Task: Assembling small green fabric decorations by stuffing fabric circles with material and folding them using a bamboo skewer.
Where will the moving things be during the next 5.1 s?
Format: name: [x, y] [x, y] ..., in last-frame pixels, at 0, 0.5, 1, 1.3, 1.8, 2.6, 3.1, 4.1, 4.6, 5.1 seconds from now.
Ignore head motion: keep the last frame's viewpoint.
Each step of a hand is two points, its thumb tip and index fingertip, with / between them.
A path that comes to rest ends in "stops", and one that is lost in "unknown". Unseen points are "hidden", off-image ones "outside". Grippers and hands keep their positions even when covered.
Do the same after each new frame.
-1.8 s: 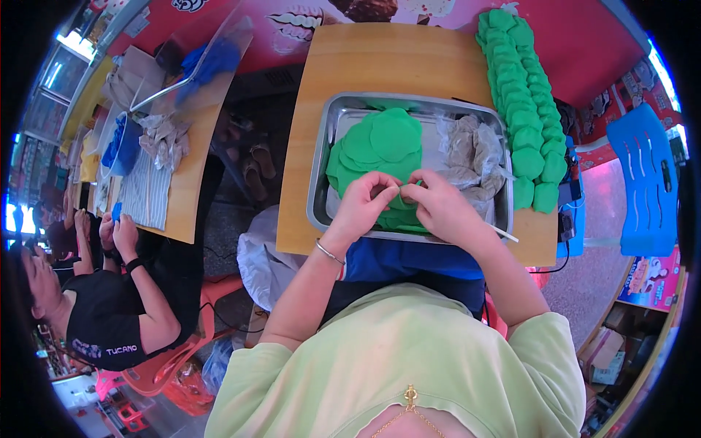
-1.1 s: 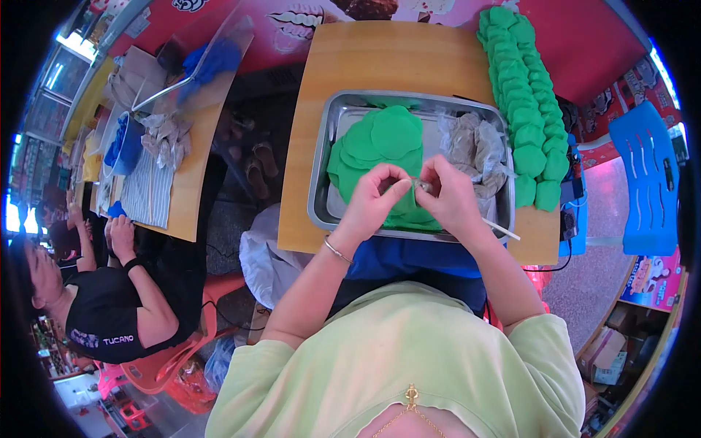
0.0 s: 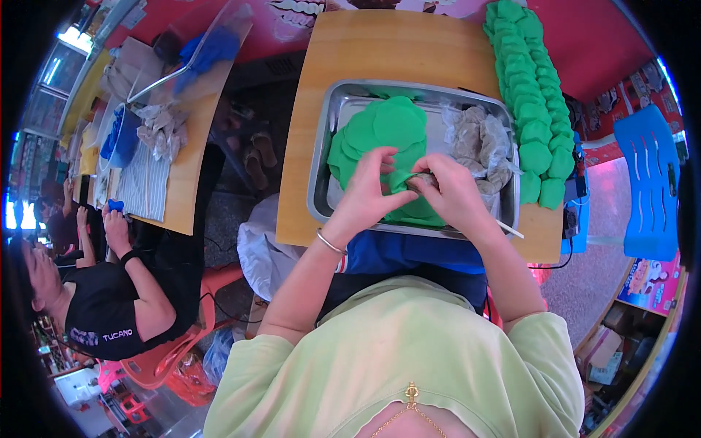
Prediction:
green fabric pouch: [412, 183] [408, 181] [408, 185] [407, 183] [406, 188] [400, 196] [399, 201] [404, 196] [425, 171] [432, 176]
small brown wad of stuffing: [422, 182] [418, 181] [421, 179] [419, 178] [417, 182] [412, 194] hidden hidden hidden hidden
left hand: [415, 191]/[400, 150] [402, 188]/[400, 177] [399, 184]/[398, 176] [401, 180]/[397, 176] [398, 178]/[394, 174] [395, 195]/[391, 190] [394, 203]/[393, 195] [403, 215]/[404, 182] [401, 177]/[405, 151] [345, 152]/[422, 138]
right hand: [418, 181]/[422, 168] [422, 182]/[418, 165] [425, 183]/[418, 172] [419, 180]/[422, 168] [419, 189]/[417, 175] [415, 193]/[413, 187] [411, 200]/[411, 184] [420, 200]/[431, 188] [435, 158]/[441, 152] [439, 157]/[449, 160]

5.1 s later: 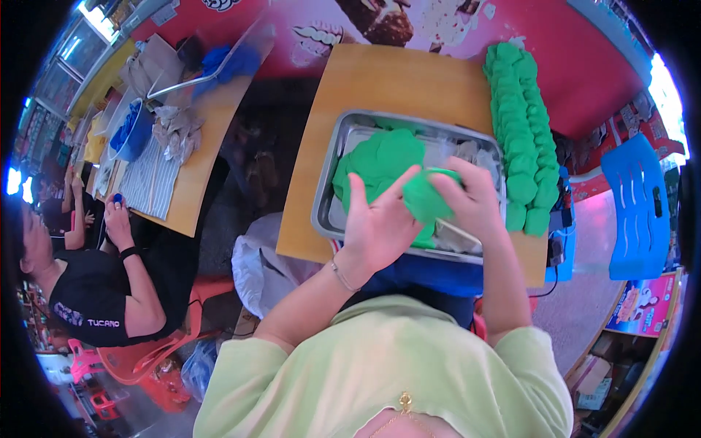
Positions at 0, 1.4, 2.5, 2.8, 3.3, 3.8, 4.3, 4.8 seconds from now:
green fabric pouch: [429, 195] [424, 194] [469, 193] [496, 178] [515, 176] [539, 68] [509, 54] [511, 51]
left hand: [356, 168]/[423, 162] [418, 203]/[429, 174] [464, 172]/[470, 173] [484, 156]/[489, 157] [503, 162]/[510, 159] [624, 328]/[675, 277] [550, 77]/[544, 65] [511, 59]/[499, 48]
right hand: [437, 178]/[445, 182] [438, 176]/[436, 151] [477, 188]/[490, 189] [509, 164]/[511, 165] [519, 179]/[518, 174] [551, 68]/[550, 69] [516, 51]/[519, 50] [533, 67]/[535, 64]

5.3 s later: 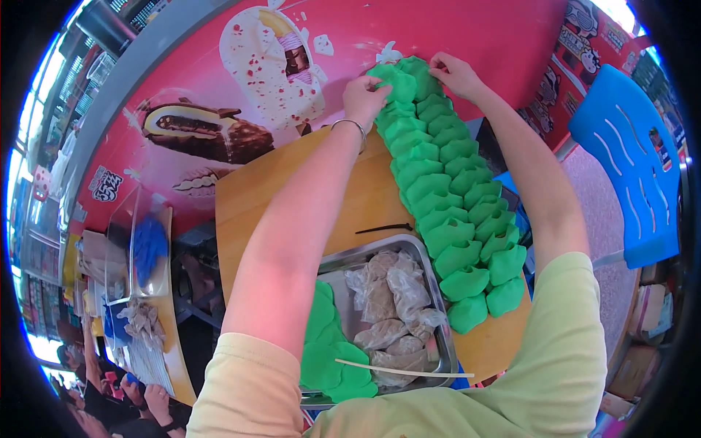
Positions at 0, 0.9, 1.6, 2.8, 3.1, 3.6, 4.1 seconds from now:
green fabric circle: [321, 306] [321, 306] [321, 306] [321, 301] [324, 330] [298, 368] [308, 376]
left hand: [394, 86]/[385, 81] [387, 89]/[377, 85] [320, 245]/[322, 233] [314, 410]/[312, 396] [321, 377]/[313, 360] [312, 373]/[290, 346] [301, 377]/[307, 367]
right hand: [432, 67]/[434, 63] [427, 79]/[430, 68] [418, 119]/[416, 110] [334, 297]/[327, 286] [343, 327]/[344, 322] [323, 367]/[319, 360] [331, 379]/[328, 366]

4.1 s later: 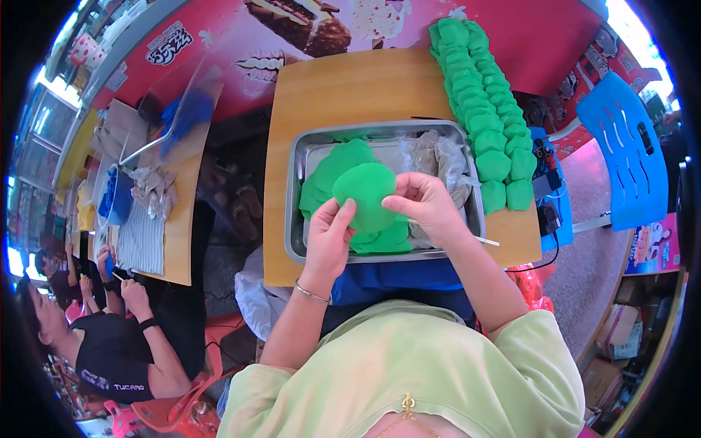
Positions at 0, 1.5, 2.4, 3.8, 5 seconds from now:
green fabric circle: [366, 197] [480, 122] [381, 217] [359, 213] [356, 183]
left hand: [355, 202]/[362, 194] [385, 233]/[374, 223] [368, 231]/[359, 230] [366, 228]/[359, 222] [379, 210]/[368, 202]
right hand: [389, 201]/[388, 189] [492, 123]/[502, 124] [381, 238]/[385, 234] [381, 226]/[377, 224] [382, 202]/[382, 190]

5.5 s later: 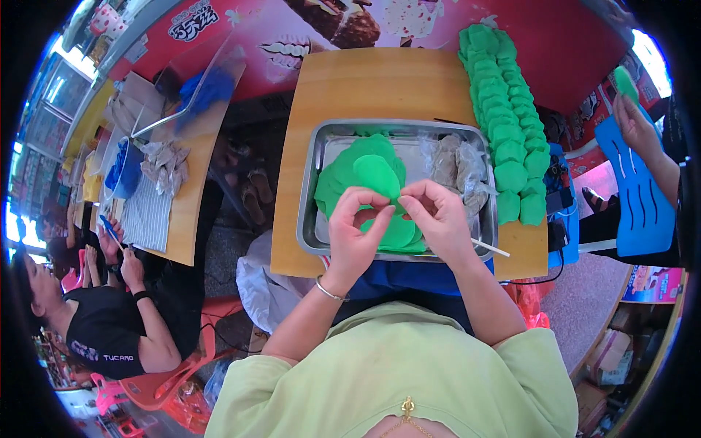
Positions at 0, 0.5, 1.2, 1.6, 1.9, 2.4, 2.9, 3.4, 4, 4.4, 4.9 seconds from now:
green fabric circle: [379, 178] [386, 180] [405, 192] [402, 192] [404, 194] [400, 196] [398, 192] [408, 195] [399, 196] [401, 203] [393, 203]
left hand: [393, 206]/[386, 199] [403, 211]/[392, 198] [393, 202]/[393, 196] [392, 210]/[391, 202] [394, 211]/[392, 205] [389, 210]/[390, 209] [390, 212]/[392, 202] [401, 220]/[395, 205] [393, 215]/[395, 207] [389, 214]/[391, 212] [386, 212]/[388, 210]
right hand: [406, 198]/[404, 197] [407, 198]/[410, 200] [415, 191]/[405, 197] [407, 199]/[406, 202] [405, 203]/[406, 205] [398, 217]/[407, 210] [405, 210]/[413, 204] [405, 210]/[411, 198] [407, 210]/[406, 206] [405, 210]/[401, 210] [401, 211]/[399, 207]

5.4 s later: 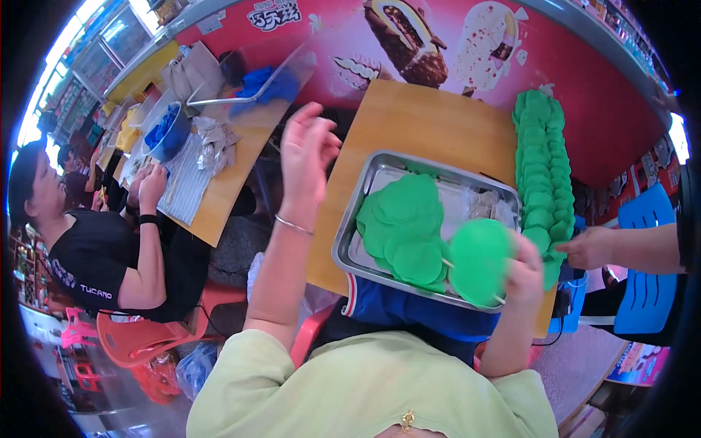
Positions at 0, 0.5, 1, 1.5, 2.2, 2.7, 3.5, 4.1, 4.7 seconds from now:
green fabric circle: [482, 261] [469, 223] [446, 228] [438, 231] [428, 232] [431, 221] [431, 225] [426, 223] [428, 215]
left hand: [325, 120]/[319, 108] [451, 250]/[443, 240] [446, 240]/[438, 240] [431, 238]/[429, 229] [432, 246]/[421, 245] [429, 237]/[433, 229] [435, 235]/[438, 228] [421, 222]/[423, 214] [426, 225]/[426, 217]
right hand: [493, 255]/[488, 247] [476, 232]/[480, 226] [451, 248]/[455, 242] [433, 256]/[443, 249] [438, 241]/[445, 232] [448, 232]/[451, 223] [449, 225]/[452, 218] [434, 234]/[435, 228] [440, 225]/[443, 217]

